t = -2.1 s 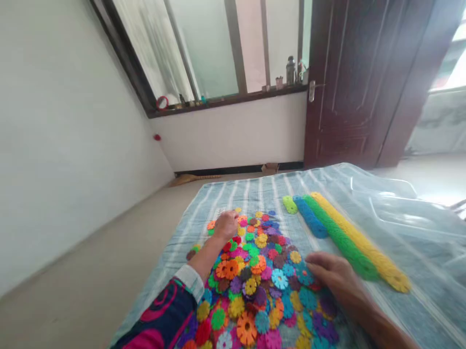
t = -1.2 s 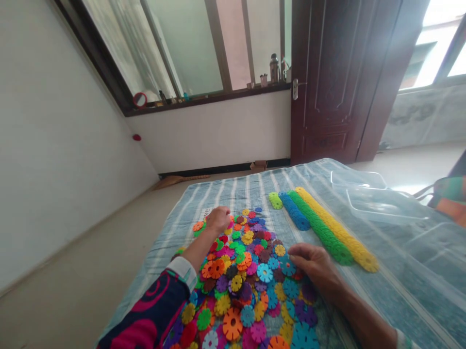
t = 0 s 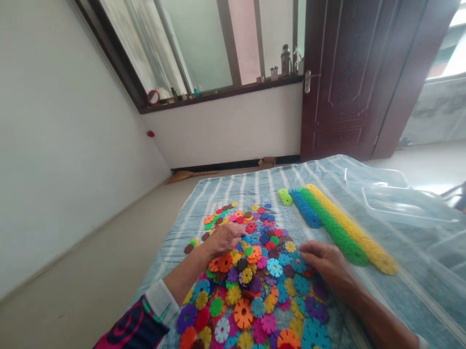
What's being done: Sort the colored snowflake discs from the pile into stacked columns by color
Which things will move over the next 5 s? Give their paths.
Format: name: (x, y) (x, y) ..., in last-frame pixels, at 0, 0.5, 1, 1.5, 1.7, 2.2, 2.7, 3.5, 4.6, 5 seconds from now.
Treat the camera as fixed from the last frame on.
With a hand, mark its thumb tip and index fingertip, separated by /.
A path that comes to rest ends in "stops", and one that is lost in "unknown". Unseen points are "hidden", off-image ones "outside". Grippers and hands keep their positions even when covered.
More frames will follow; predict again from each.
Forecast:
orange snowflake disc: hidden hidden hidden hidden hidden (239, 215) (278, 200) (289, 199) (290, 202) (290, 202)
left hand: (238, 240)/(245, 242) (228, 250)/(233, 253) (218, 237)/(225, 239) (237, 217)/(241, 212) (241, 215)/(241, 210) (235, 215)/(235, 213) (272, 203)/(274, 201) (278, 199)/(281, 198) (253, 266)/(258, 256) (253, 262)/(258, 259)

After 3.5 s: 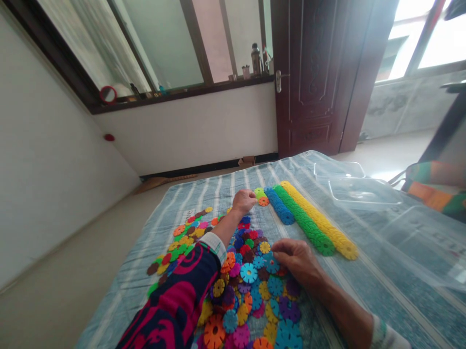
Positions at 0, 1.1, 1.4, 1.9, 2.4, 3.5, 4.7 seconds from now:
orange snowflake disc: (229, 262) (229, 262) (232, 263) (230, 262) (230, 268) (263, 202) (263, 201)
left hand: (254, 202)/(258, 200) (226, 280)/(233, 267) (226, 275)/(232, 271) (219, 272)/(225, 278) (217, 274)/(226, 275) (259, 203)/(263, 201) (263, 204)/(261, 202)

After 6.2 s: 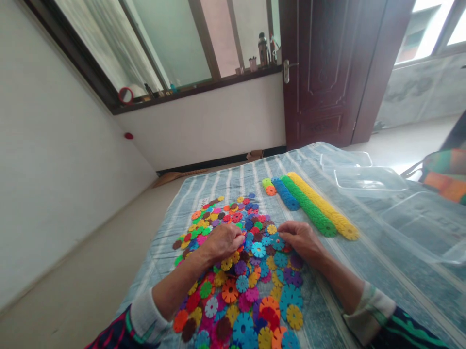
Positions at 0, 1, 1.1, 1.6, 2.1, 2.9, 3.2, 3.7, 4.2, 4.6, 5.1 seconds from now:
orange snowflake disc: hidden hidden hidden hidden (212, 251) (218, 238) (254, 204) (271, 191) stops
left hand: (241, 238)/(233, 247) (265, 187)/(266, 193) (265, 187)/(266, 192) (264, 196)/(263, 195) (213, 244)/(211, 245) (215, 239)/(216, 238) (250, 205)/(252, 205) (265, 191)/(269, 190) (271, 195)/(266, 192) (271, 194)/(267, 191) (246, 212)/(244, 215)

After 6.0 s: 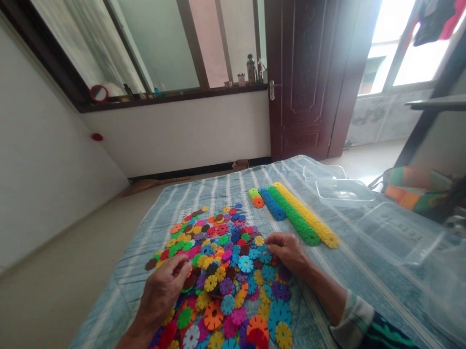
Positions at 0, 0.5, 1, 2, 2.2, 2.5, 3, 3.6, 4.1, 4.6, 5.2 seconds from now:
left hand: (189, 263)/(190, 263) (191, 263)/(191, 264) (192, 263)/(191, 264) (195, 265)/(194, 265) stops

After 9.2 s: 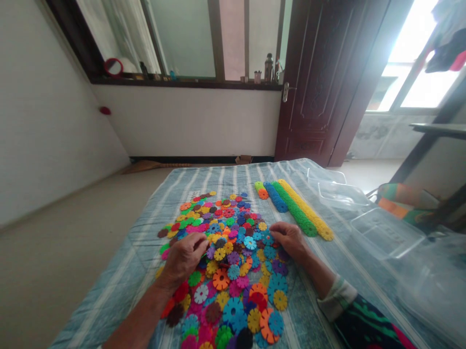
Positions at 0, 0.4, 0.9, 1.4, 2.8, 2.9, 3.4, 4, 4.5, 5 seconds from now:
left hand: (207, 241)/(207, 244) (207, 242)/(208, 246) (210, 243)/(211, 245) (208, 238)/(209, 241) (278, 200)/(280, 200) (279, 201)/(281, 201) (280, 207)/(277, 202) (278, 202)/(274, 201) (204, 226)/(199, 232) (181, 235)/(181, 238)

